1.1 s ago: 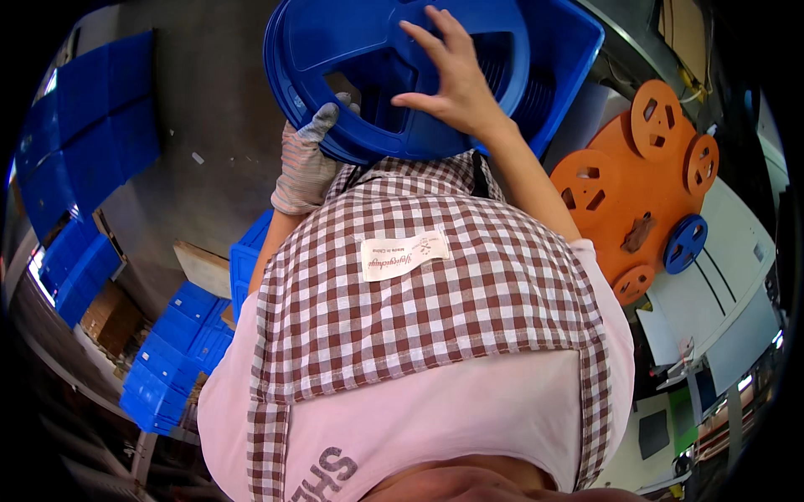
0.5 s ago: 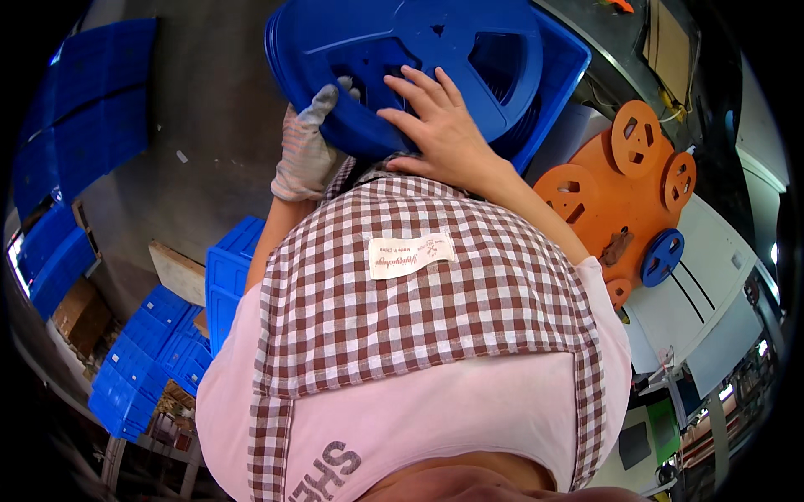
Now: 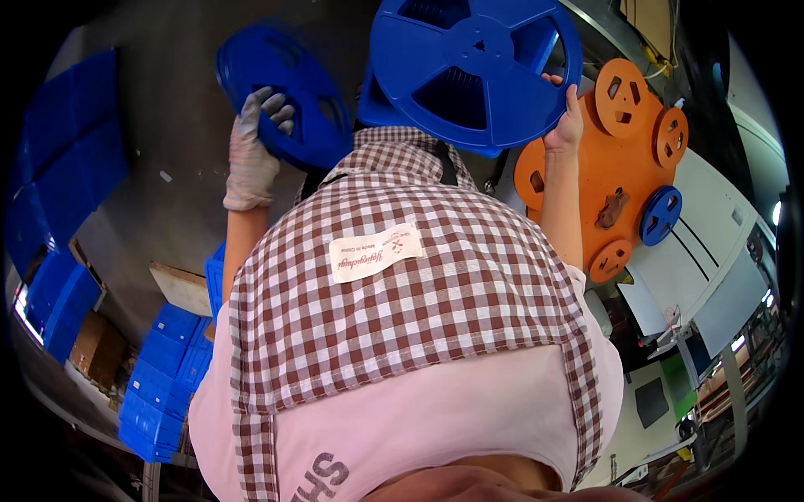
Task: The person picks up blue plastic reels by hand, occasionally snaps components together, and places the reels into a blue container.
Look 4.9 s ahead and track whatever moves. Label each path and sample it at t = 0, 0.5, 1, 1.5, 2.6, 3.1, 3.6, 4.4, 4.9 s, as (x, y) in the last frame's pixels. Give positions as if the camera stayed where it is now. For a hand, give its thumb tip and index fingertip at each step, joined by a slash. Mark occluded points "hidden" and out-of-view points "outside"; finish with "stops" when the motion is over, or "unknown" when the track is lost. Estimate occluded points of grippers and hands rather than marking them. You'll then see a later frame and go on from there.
blue plastic reel: (477, 48) (502, 44) (484, 33) hidden hidden hidden hidden hidden hidden
blue plastic reel: (285, 92) (272, 91) (260, 124) (293, 77) (384, 21) (397, 17) (476, 52) (432, 76) (443, 53)
blue plastic reel: hidden hidden hidden hidden hidden hidden (281, 85) (286, 45) (320, 23)
left hand: (251, 98)/(267, 91) (214, 128)/(229, 117) (211, 163)/(219, 156) (232, 143)/(234, 139) (289, 86)/(287, 75) (301, 70)/(304, 60) (226, 84)/(258, 80) (427, 67)/(365, 13) (321, 58)/(315, 50)
right hand: (573, 87)/(553, 78) (565, 62)/(550, 58) (501, 33)/(500, 30) (469, 37)/(469, 24) (372, 128)/(356, 112) (378, 127)/(372, 102) (557, 97)/(540, 90) (527, 61)/(498, 62) (549, 71)/(525, 67)

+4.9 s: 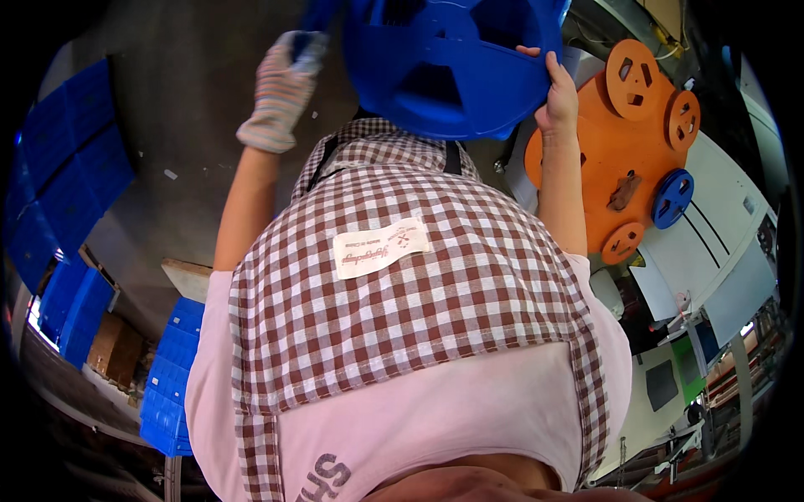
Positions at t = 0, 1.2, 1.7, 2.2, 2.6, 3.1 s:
blue plastic reel: (317, 15) (327, 41) (456, 21) (474, 28) (411, 38) (523, 18)
left hand: (320, 49)/(314, 41) (216, 98)/(244, 85) (305, 52)/(335, 41) (395, 89)/(363, 42) (386, 16)/outside (287, 140)/(286, 129)
right hand: (552, 52)/(528, 49) (368, 102)/(356, 77) (548, 43)/(526, 43) (579, 45)/(553, 46) (535, 32)/(503, 39) (537, 26)/(537, 30)

